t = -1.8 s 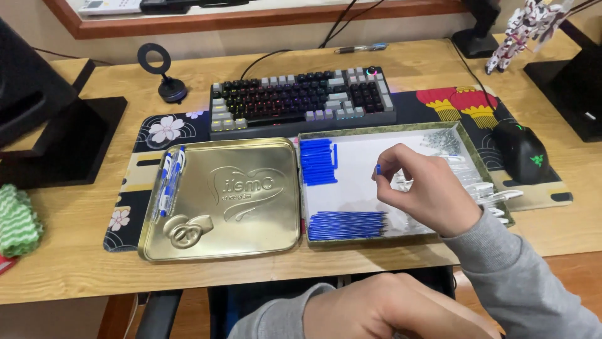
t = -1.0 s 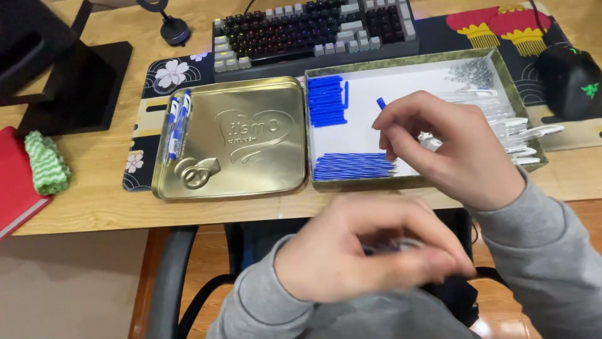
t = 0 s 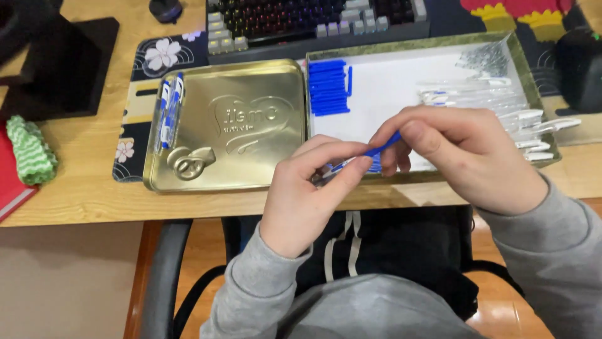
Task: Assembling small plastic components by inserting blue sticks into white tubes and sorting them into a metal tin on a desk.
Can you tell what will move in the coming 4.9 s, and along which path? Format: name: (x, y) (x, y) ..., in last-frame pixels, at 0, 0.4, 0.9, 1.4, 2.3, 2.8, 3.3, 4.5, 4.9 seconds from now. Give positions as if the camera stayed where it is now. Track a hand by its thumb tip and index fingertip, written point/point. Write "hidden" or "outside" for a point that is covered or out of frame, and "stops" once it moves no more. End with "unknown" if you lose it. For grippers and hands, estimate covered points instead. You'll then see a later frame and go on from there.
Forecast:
clear pen barrel with white clip: (334, 170) (332, 177) (340, 175) (332, 167) hidden hidden hidden (228, 145) (243, 128)
short blue plastic stick: (384, 145) (377, 152) (381, 146) (371, 157) hidden hidden hidden (217, 103) hidden
left hand: (365, 163)/(371, 154) (361, 162)/(367, 158) (368, 164)/(373, 154) (365, 166)/(370, 156) (359, 161)/(364, 157) (347, 140)/(352, 144) (299, 134)/(320, 160) (234, 111)/(227, 96) (231, 131)/(225, 129)
right hand: (404, 125)/(374, 146) (394, 146)/(372, 144) (396, 135)/(397, 132) (385, 160)/(373, 155) (368, 195)/(343, 141) (362, 192)/(344, 119) (391, 184)/(361, 139) (364, 202)/(337, 192) (348, 241)/(321, 229)

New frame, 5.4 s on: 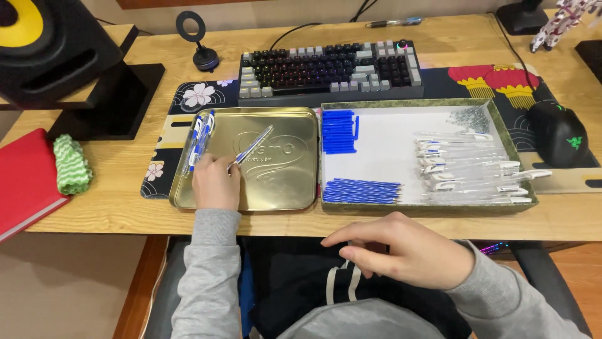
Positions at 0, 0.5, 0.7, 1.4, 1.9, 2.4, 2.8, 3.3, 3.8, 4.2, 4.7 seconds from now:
clear pen barrel with white clip: (250, 150) (223, 143) (214, 141) (210, 133) (207, 144) stops
clear pen barrel with white clip: hidden hidden hidden hidden hidden (451, 141) (448, 127) (349, 185) (321, 183) (329, 171) (328, 168)
left hand: (232, 165)/(233, 160) (214, 163)/(214, 162) (214, 160)/(212, 165) (214, 156)/(206, 151) (255, 163)/(253, 151) (264, 165)/(264, 154) (272, 158)/(281, 147) (342, 171)/(340, 166) (326, 166)/(323, 164) (338, 176)/(337, 171) (334, 174)/(334, 175)
right hand: (346, 253)/(323, 246) (380, 218)/(357, 211) (436, 162)/(417, 144) (449, 154)/(447, 133) (444, 153)/(443, 146) (449, 147)/(446, 146) (447, 129)/(448, 125) (393, 148)/(385, 147) (544, 124)/(560, 101) (488, 99)/(488, 98) (449, 124)/(450, 126)

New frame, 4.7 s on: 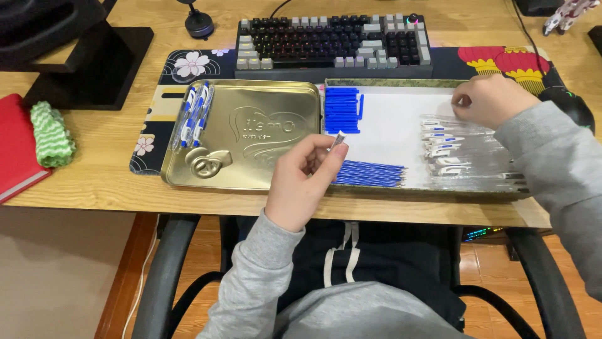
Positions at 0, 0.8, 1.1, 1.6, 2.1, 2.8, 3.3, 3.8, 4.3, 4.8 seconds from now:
clear pen barrel with white clip: (336, 144) (350, 169) (356, 168) (338, 158) (340, 158) (333, 156) (329, 159) (319, 153) (310, 148) (322, 158)
thin blue ink refill: hidden hidden hidden hidden hidden (366, 127) (377, 110) (360, 144) (370, 124) (380, 128)
left hand: (342, 150)/(342, 151) (367, 168)/(361, 166) (374, 167)/(370, 163) (355, 154)/(357, 148) (359, 155)/(358, 151) (345, 151)/(350, 132) (343, 153)/(356, 147) (341, 143)/(344, 137) (330, 138)/(331, 131) (344, 152)/(345, 149)
right hand: (456, 105)/(457, 108) (401, 131)/(401, 130) (378, 157)/(371, 155) (379, 135)/(377, 124) (377, 166)/(375, 159) (392, 133)/(382, 127) (384, 145)/(371, 83) (382, 158)/(365, 145) (408, 124)/(402, 120) (422, 107)/(417, 112)

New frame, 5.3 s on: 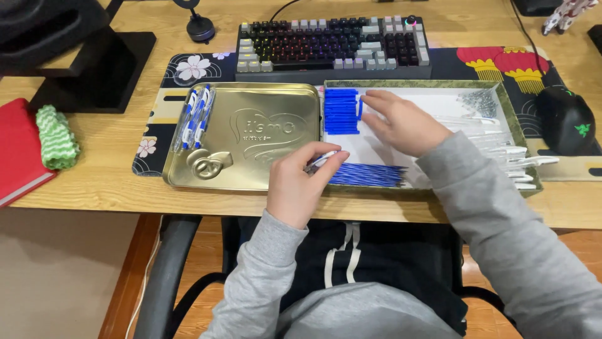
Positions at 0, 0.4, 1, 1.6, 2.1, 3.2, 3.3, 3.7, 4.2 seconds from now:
clear pen barrel with white clip: (321, 161) (320, 163) (321, 162) (315, 158) (314, 160) (326, 161) (327, 162) (334, 143) (315, 193)
short blue plastic stick: (359, 107) (359, 98) (374, 111) (387, 128) (369, 140) (356, 143) (354, 142) (345, 138) hidden
left hand: (344, 155)/(340, 149) (342, 157)/(337, 151) (343, 158)/(340, 152) (336, 151)/(330, 144) (336, 147)/(336, 141) (349, 154)/(349, 149) (352, 157)/(352, 150) (339, 147)/(339, 131) (314, 137)/(329, 131)
right hand: (363, 114)/(362, 96) (349, 132)/(354, 101) (368, 128)/(371, 101) (396, 132)/(387, 122) (372, 141)/(353, 130) (358, 139)/(364, 138) (352, 152)/(358, 149) (368, 152)/(360, 127) (351, 244)/(338, 251)

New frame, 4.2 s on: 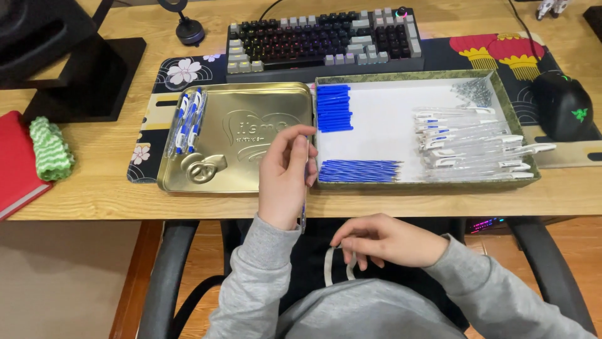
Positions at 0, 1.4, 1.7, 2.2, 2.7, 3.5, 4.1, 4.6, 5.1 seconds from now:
clear pen barrel with white clip: (305, 193) (274, 122) (224, 101) (227, 106) (230, 104) (208, 105) (208, 103) (208, 104) (195, 123)
short blue plastic stick: hidden (279, 110) (229, 88) (236, 93) (242, 97) (210, 98) hidden hidden hidden
left hand: (302, 137)/(316, 130) (278, 124)/(272, 117) (227, 110)/(224, 79) (231, 95)/(222, 67) (238, 108)/(238, 102) (208, 115)/(210, 112) (208, 112)/(210, 105) (211, 108)/(209, 97) (305, 150)/(314, 142)
right hand: (345, 242)/(333, 249) (343, 250)/(334, 253) (342, 251)/(334, 254) (342, 250)/(336, 254) (342, 252)/(336, 254) (343, 256)/(333, 254) (343, 263)/(333, 257) (391, 230)/(375, 222) (428, 141)/(429, 114)

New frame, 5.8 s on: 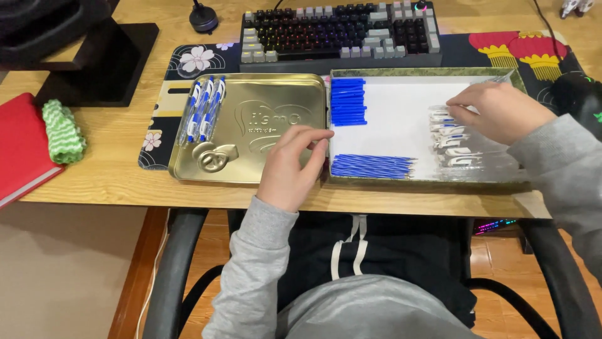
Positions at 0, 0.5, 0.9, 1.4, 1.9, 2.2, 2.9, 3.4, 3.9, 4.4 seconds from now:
clear pen barrel with white clip: (456, 107) (462, 104) (417, 103) (346, 111) (343, 120) (341, 119) (325, 124) (304, 116) (284, 129) (354, 157)
left hand: (321, 143)/(331, 136) (322, 143)/(332, 136) (345, 139)/(355, 129) (338, 140)/(333, 128) (334, 142)/(332, 131) (332, 140)/(329, 131) (320, 136)/(317, 126) (305, 126)/(307, 115) (307, 124)/(322, 120) (368, 158)/(362, 150)
right hand: (450, 111)/(449, 106) (456, 100)/(457, 98) (420, 94)/(417, 58) (467, 98)/(466, 99) (486, 106)/(487, 108) (488, 103)/(493, 112) (490, 108)/(494, 112) (486, 109)/(495, 108) (470, 75)/(471, 72) (379, 151)/(374, 148)

